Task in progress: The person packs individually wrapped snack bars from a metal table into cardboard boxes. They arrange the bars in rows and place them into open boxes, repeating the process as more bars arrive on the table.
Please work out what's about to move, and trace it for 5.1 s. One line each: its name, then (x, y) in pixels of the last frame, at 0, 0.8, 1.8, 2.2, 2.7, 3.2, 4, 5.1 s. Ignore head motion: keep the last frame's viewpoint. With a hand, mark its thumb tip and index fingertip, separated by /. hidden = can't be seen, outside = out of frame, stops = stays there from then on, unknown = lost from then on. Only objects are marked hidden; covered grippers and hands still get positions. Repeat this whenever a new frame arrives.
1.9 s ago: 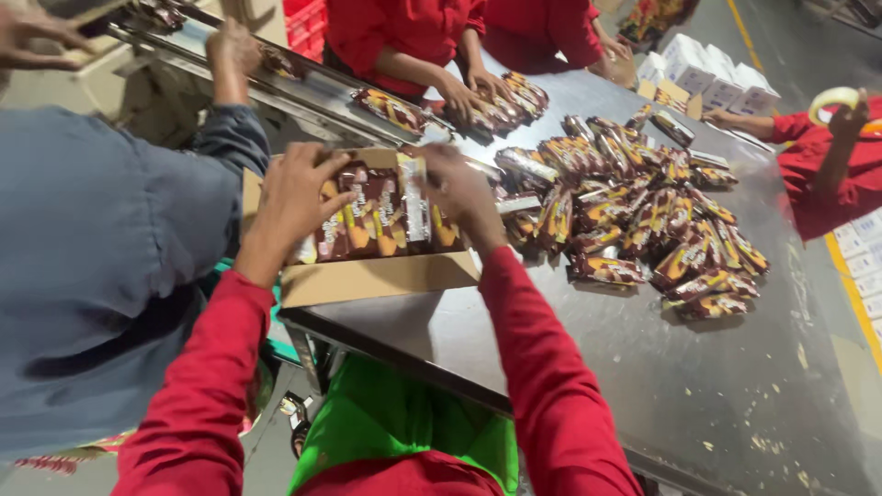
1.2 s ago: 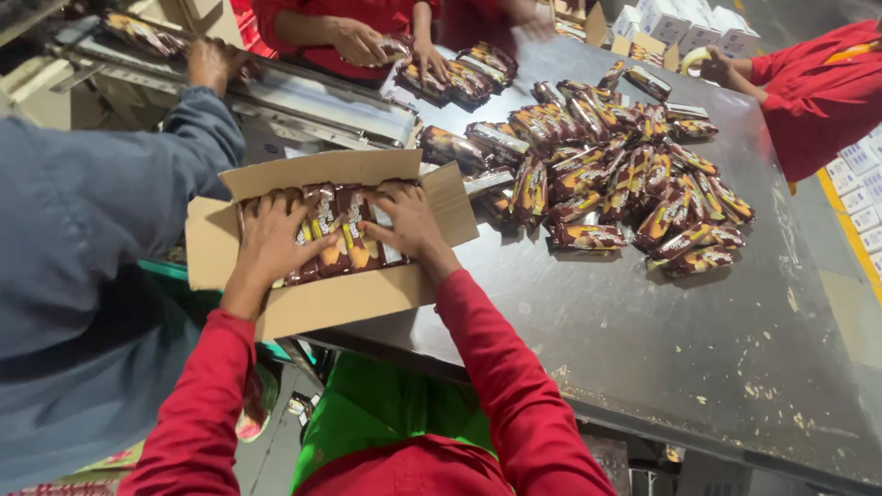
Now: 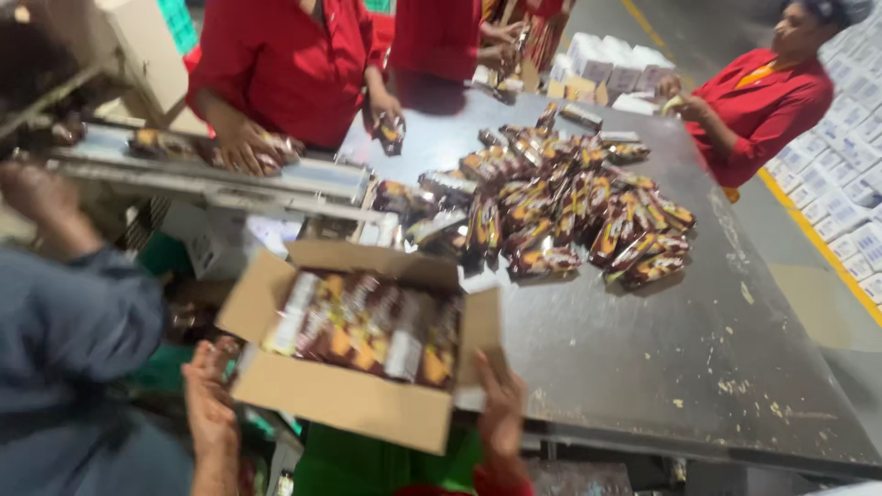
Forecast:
white printed cardboard box: (365, 338) (764, 364) (762, 303) stops
row of brown snack bars: (365, 327) (771, 345) (775, 298) stops
white printed cardboard box: hidden outside outside (773, 304) (446, 314) (434, 297) (431, 272) (435, 284)
left hand: (194, 384)/(198, 349) (525, 390)/(523, 370) (524, 413)/(525, 397) (446, 354)/(442, 330) (322, 305)/(347, 322) (355, 270)/(349, 272) (342, 294)/(321, 252) (375, 253)/(364, 239)
right hand: (485, 368)/(480, 351) (822, 466)/(807, 446) outside outside (550, 274)/(555, 250) (515, 282)/(534, 241) (549, 221)/(550, 200) (404, 340)/(399, 327)

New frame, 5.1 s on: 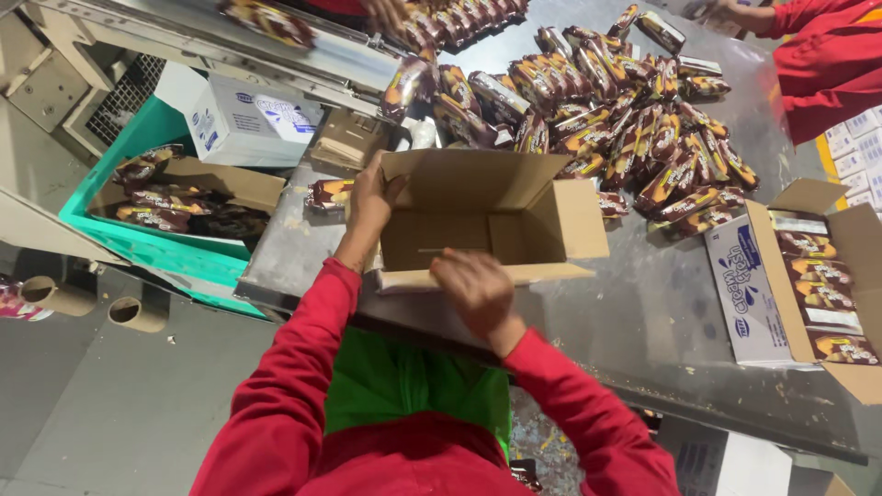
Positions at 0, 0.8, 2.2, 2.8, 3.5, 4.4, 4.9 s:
white printed cardboard box: (475, 220) (553, 263) (275, 182) stops
left hand: (406, 172)/(395, 154) (310, 159)/(281, 146) (467, 228)/(452, 193) (472, 201)/(444, 160) (476, 272)/(461, 237) (479, 281)/(463, 225) (470, 289)/(459, 236)
right hand: (436, 278)/(433, 265) (496, 306)/(513, 289) (480, 126)/(492, 113) (438, 142)/(452, 107) (484, 275)/(504, 259) (502, 286)/(519, 251) (489, 285)/(511, 263)

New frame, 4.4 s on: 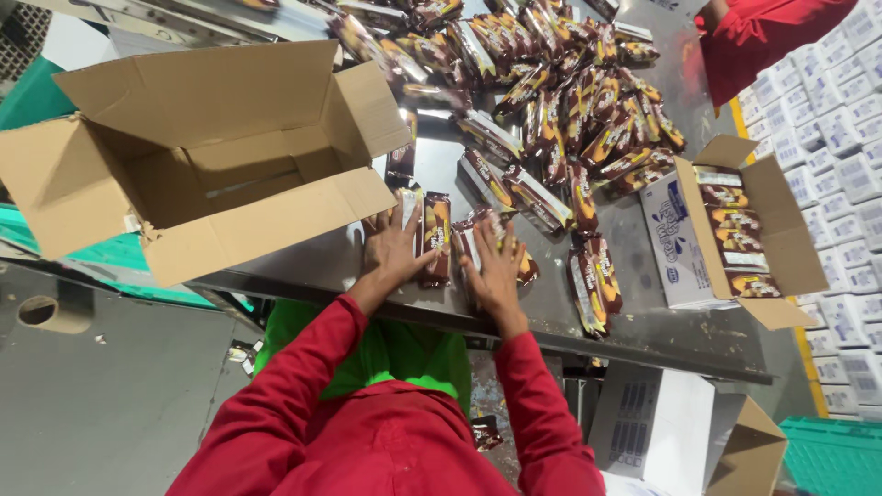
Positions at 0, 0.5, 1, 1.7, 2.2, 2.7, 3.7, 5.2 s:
row of brown snack bars: (441, 241) (430, 241) (424, 252) (455, 259) (260, 149) (229, 144) (230, 159) (244, 164)
brown wrapped snack bar: (586, 292) (586, 292) (549, 262) (532, 270) hidden hidden hidden hidden
left hand: (440, 255)/(421, 199) (432, 264)/(418, 212) (390, 241)/(368, 218) (404, 267)/(385, 238) (173, 202)/(33, 183) (155, 187)/(50, 163) (236, 205)/(221, 186) (399, 160)/(398, 133)
right hand: (464, 258)/(478, 223) (451, 258)/(471, 235) (528, 278)/(536, 275) (506, 277)/(545, 266) (351, 146)/(400, 104) (298, 143)/(340, 111) (253, 140)/(228, 118) (469, 232)/(482, 231)

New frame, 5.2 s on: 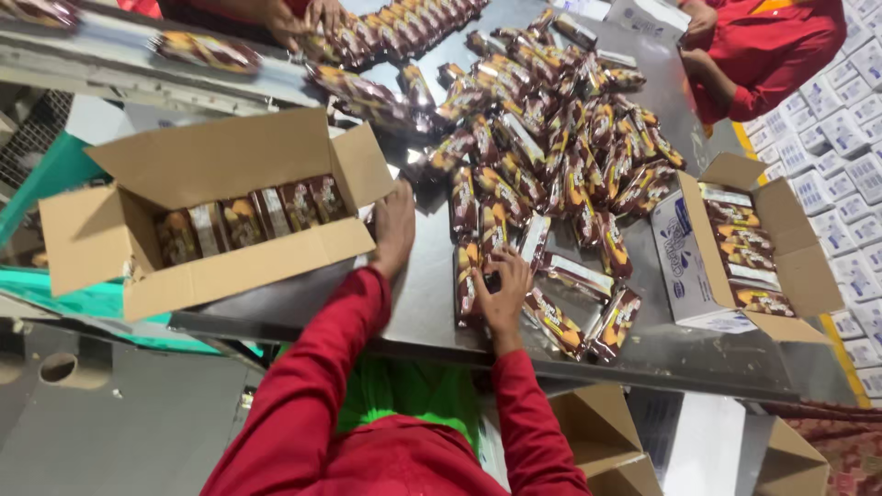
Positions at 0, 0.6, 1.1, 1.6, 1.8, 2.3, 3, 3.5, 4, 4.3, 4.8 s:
row of brown snack bars: hidden hidden hidden hidden hidden (497, 279) (467, 297) (443, 290) (445, 284) (453, 299) (447, 298)
brown wrapped snack bar: hidden hidden (391, 264) outside outside hidden hidden hidden hidden hidden hidden
brown wrapped snack bar: (554, 324) (554, 324) (554, 324) (554, 324) (554, 324) (554, 324) (554, 324) (554, 324) (554, 324) (554, 324) (537, 311)
left hand: (406, 205)/(403, 180) (402, 255)/(394, 226) (398, 262)/(392, 251) outside outside (478, 275)/(472, 234) (460, 313)/(445, 276) (462, 323)/(439, 273) (461, 312)/(429, 269) (457, 312)/(446, 262) (456, 312)/(440, 264)
right hand: (476, 269)/(489, 268) (401, 216)/(403, 193) (414, 215)/(410, 201) (439, 261)/(451, 234) (455, 265)/(464, 242) (504, 281)/(528, 255) (490, 341)/(511, 315) (448, 241)/(455, 219) (459, 252)/(449, 237) (467, 303)/(494, 274) (544, 296)/(548, 294)

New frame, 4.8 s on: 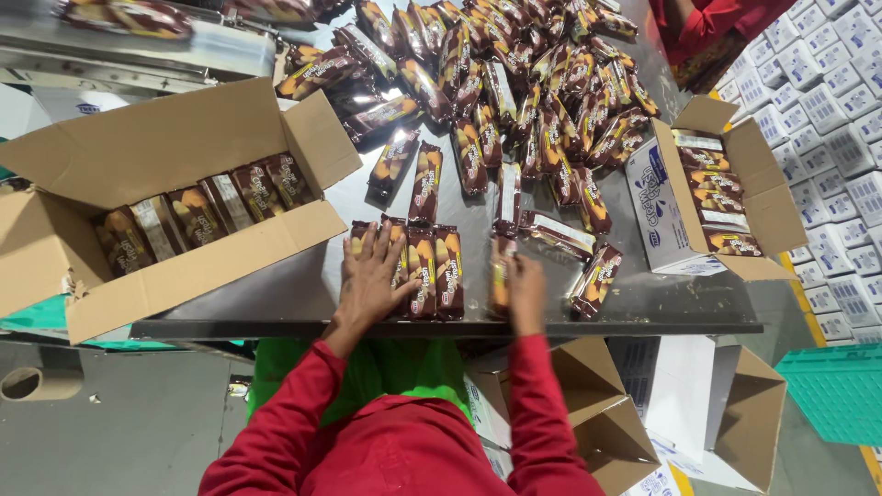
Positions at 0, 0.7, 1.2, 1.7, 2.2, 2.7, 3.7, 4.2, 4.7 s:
row of brown snack bars: (407, 270) (411, 275) (419, 269) (299, 204) (169, 193) (182, 209) (196, 203) stops
brown wrapped snack bar: (502, 276) (466, 272) (466, 265) hidden hidden hidden hidden hidden hidden
brown wrapped snack bar: (507, 198) (486, 265) (477, 277) hidden hidden hidden hidden hidden hidden
left hand: (420, 283)/(400, 235) (367, 277)/(342, 256) (386, 269)/(357, 265) (212, 262)/(81, 254) (108, 220)/(4, 215) (100, 222)/(22, 184) (348, 359)/(351, 328) (391, 241)/(367, 198) (402, 258)/(374, 218)
right hand: (510, 260)/(515, 258) (504, 281)/(500, 279) (467, 259)/(495, 248) (401, 189)/(424, 172) (247, 155)/(286, 114) (270, 152)/(285, 116) (353, 133)/(366, 107) (372, 228)/(365, 195) (463, 169)/(466, 146)

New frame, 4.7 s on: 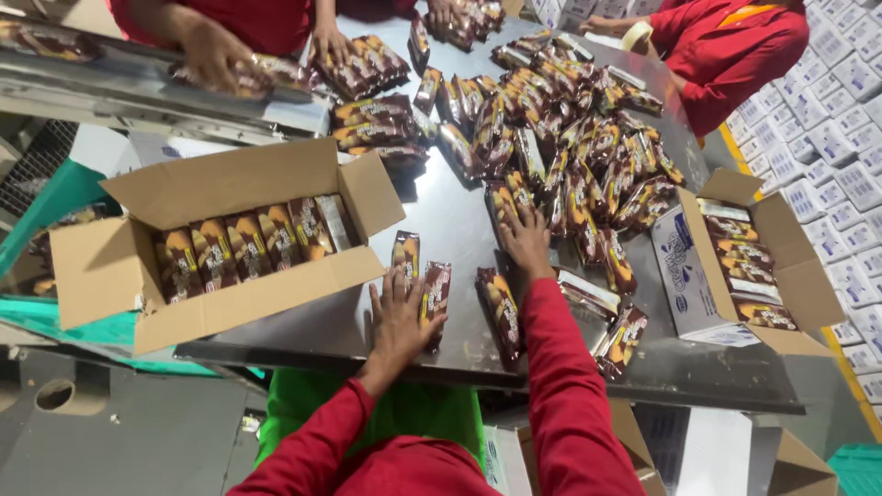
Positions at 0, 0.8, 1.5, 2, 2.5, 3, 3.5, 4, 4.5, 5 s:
row of brown snack bars: (419, 287) (450, 307) (451, 315) (448, 314) (471, 326) (471, 317) (461, 324) (462, 321) (467, 326) (473, 326)
brown wrapped snack bar: hidden (452, 300) (445, 312) (449, 310) outside hidden hidden hidden hidden hidden
brown wrapped snack bar: (588, 293) (588, 293) (521, 306) (523, 310) (510, 314) (509, 304) (525, 320) (515, 323) (510, 329) (511, 332)
brown wrapped snack bar: (622, 342) (622, 342) (622, 342) (622, 342) (622, 342) (622, 342) (622, 342) (652, 340) (531, 330) (535, 333)
left hand: (446, 313)/(421, 273) (456, 331)/(416, 287) (455, 335)/(449, 322) (447, 328)/(441, 313) outside outside (442, 339)/(418, 294) (468, 335)/(445, 292) (455, 334)/(434, 288) (437, 318)/(399, 314)
right hand: (502, 227)/(505, 206) (482, 339)/(496, 316) (506, 333)/(506, 324) (508, 337)/(507, 326) (499, 340)/(498, 331) (499, 328)/(507, 312) (500, 333)/(539, 309) (589, 323)/(634, 314) (521, 341)/(525, 318) (522, 335)/(538, 321)

